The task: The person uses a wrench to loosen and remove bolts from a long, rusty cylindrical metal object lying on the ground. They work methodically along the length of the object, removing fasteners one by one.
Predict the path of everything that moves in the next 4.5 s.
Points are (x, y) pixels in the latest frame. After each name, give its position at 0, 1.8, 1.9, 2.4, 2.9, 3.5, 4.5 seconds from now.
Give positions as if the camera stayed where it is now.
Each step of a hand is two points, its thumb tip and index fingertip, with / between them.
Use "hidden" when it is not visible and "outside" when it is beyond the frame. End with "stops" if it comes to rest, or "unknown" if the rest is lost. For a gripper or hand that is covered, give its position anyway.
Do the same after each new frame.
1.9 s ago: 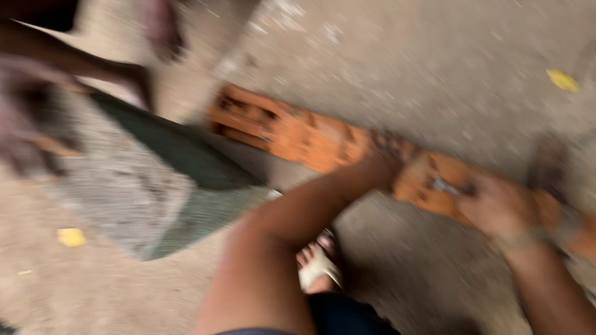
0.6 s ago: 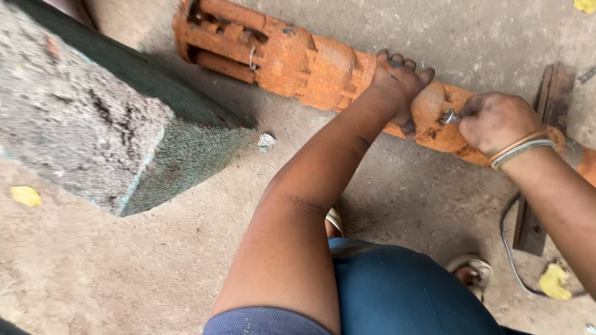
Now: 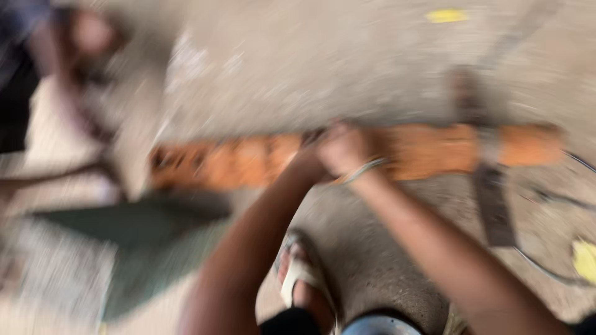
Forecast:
short open-ended steel wrench: hidden (295, 187) (307, 167) (333, 150) outside (310, 17) (304, 75)
long offset ring spanner: hidden (531, 159) (476, 146) (355, 156) (376, 192) (384, 142) (380, 125)
left hand: (337, 156)/(326, 142) (320, 175)/(302, 149) (332, 162)/(310, 138) (340, 143)/(322, 133) (329, 118)/(316, 121) (312, 47)/(311, 28) (306, 104)/(304, 89)
right hand: (329, 133)/(329, 122) (514, 176)/(515, 178) (494, 170)/(488, 168) (383, 178)/(381, 171) (387, 184)/(390, 176) (397, 148)/(401, 138) (394, 133)/(402, 128)

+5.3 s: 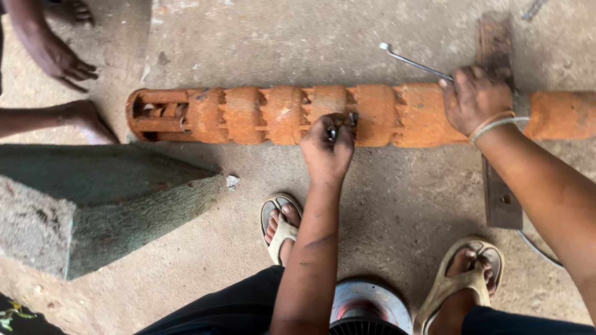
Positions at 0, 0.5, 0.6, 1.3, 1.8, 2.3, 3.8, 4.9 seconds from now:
short open-ended steel wrench: (341, 127) (356, 125) (358, 125) (347, 124) (366, 118) (368, 118) (375, 127) (376, 116)
long offset ring spanner: (438, 73) (433, 81) (431, 82) (435, 80) (434, 82) (430, 83) (427, 89) (427, 87)
left hand: (342, 126)/(342, 122) (350, 123)/(346, 126) (350, 122)/(347, 125) (356, 124)/(352, 115) (347, 127)/(345, 119) (339, 119)/(340, 119) (365, 120)/(360, 116) (354, 122)/(356, 110)
right hand: (447, 83)/(460, 86) (440, 88)/(452, 89) (439, 89)/(452, 89) (442, 88)/(455, 90) (439, 89)/(453, 93) (435, 90)/(450, 95) (433, 96)/(442, 93) (435, 97)/(446, 91)

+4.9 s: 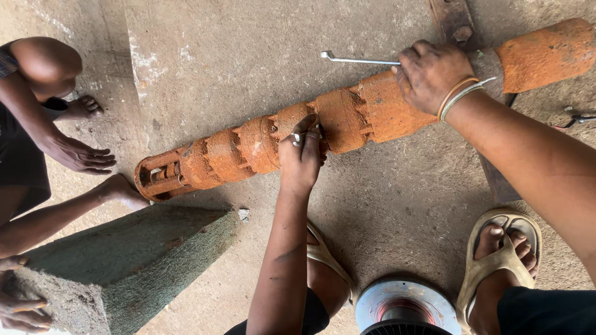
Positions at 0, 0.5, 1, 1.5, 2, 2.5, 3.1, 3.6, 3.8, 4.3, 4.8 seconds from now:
short open-ended steel wrench: (305, 133) (311, 148) (319, 140) (325, 139) (332, 134) (340, 134) (341, 129) (342, 127) (341, 121) (337, 118) (343, 133)
long offset ring spanner: (386, 62) (388, 66) (392, 65) (396, 64) (373, 139) (351, 231) (333, 206) (365, 233) (359, 181) (379, 46) outside
left hand: (313, 130)/(315, 115) (315, 137)/(325, 124) (328, 136)/(333, 126) (342, 137)/(328, 105) (338, 120)/(327, 94) (339, 117)/(327, 93) (339, 116)/(329, 95) (339, 112)/(329, 95) (339, 112)/(331, 94) (334, 114)/(327, 92) (354, 152)/(339, 94)
right hand: (397, 70)/(410, 58) (397, 70)/(412, 62) (400, 73)/(411, 59) (404, 73)/(414, 59) (398, 135)/(403, 132) (363, 192)/(373, 179) (346, 199)/(357, 186) (377, 195)/(388, 187) (379, 169)/(392, 168) (405, 78)/(403, 80) outside/(443, 13)

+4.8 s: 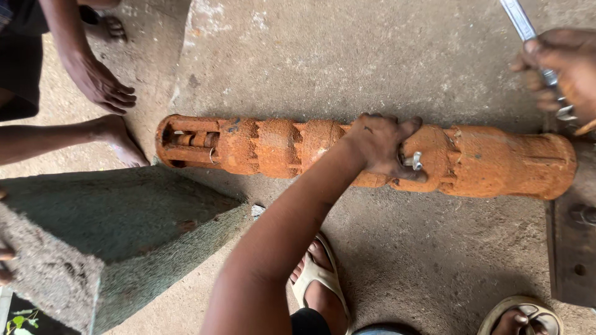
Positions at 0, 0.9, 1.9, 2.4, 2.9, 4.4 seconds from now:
short open-ended steel wrench: (412, 162) (406, 191) (451, 157) (468, 145) (476, 145) (481, 124)
long offset ring spanner: (534, 47) (422, 209) hidden hidden outside (416, 212)
left hand: (424, 186)/(417, 121) (419, 199)/(419, 125) (425, 171)/(410, 115) (436, 164)/(414, 111) (443, 157)/(424, 123) (434, 174)/(427, 105)
right hand: (543, 57)/(530, 81) (447, 219)/(457, 222) (559, 203)/(569, 197) (594, 185)/outside outside (504, 105)/(496, 106)

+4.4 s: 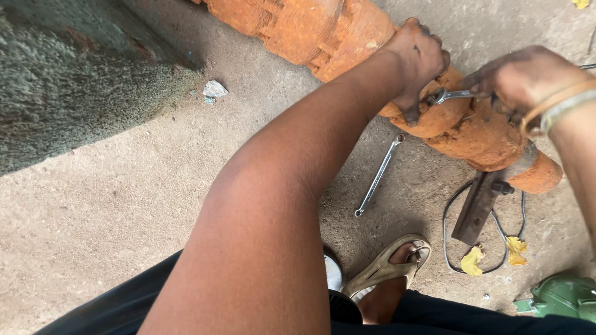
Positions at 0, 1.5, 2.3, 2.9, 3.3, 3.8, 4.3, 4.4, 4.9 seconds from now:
short open-ended steel wrench: (461, 94) (431, 107) (425, 93) (423, 114) (405, 129) (398, 115) (405, 128) (403, 130) (405, 122)
left hand: (408, 125)/(430, 55) (384, 110)/(418, 43) (388, 91)/(442, 32) (399, 97)/(449, 37) (393, 96)/(446, 45) (395, 109)/(435, 65) (396, 97)/(437, 51) (407, 87)/(439, 49) (383, 111)/(441, 46)
right hand: (496, 83)/(477, 84) (439, 116)/(440, 112) (433, 73)/(432, 65) (423, 129)/(421, 111) (396, 143)/(407, 117) (389, 138)/(407, 108) (393, 131)/(393, 139) (391, 129)/(383, 138) (398, 125)/(394, 130)

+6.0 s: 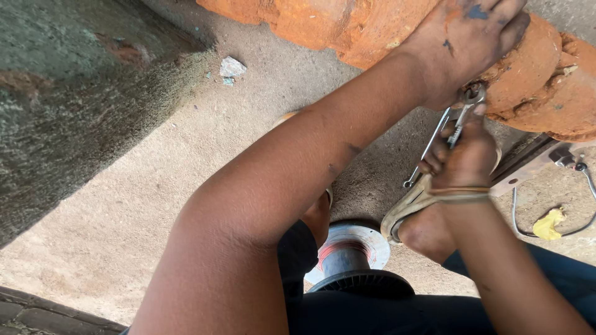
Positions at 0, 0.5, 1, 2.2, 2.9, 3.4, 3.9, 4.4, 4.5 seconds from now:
short open-ended steel wrench: (462, 121) (469, 117) (492, 109) (523, 73) (541, 60) (513, 72) (501, 68) (516, 71) (510, 73)
long offset ring spanner: (430, 144) (430, 144) (430, 144) (430, 144) (430, 144) (406, 175) outside outside outside
left hand: (452, 96)/(527, 9) (451, 92)/(520, 13) (472, 85)/(504, 19) (484, 90)/(495, 21) (504, 79)/(490, 16) (487, 90)/(480, 19) (486, 92)/(479, 17) (492, 94)/(478, 24) (493, 95)/(479, 25)
right hand: (490, 99)/(456, 127) (486, 103)/(459, 130) (503, 96)/(487, 111) (538, 90)/(529, 70) (489, 125)/(511, 121) (400, 163)/(409, 164) outside outside outside

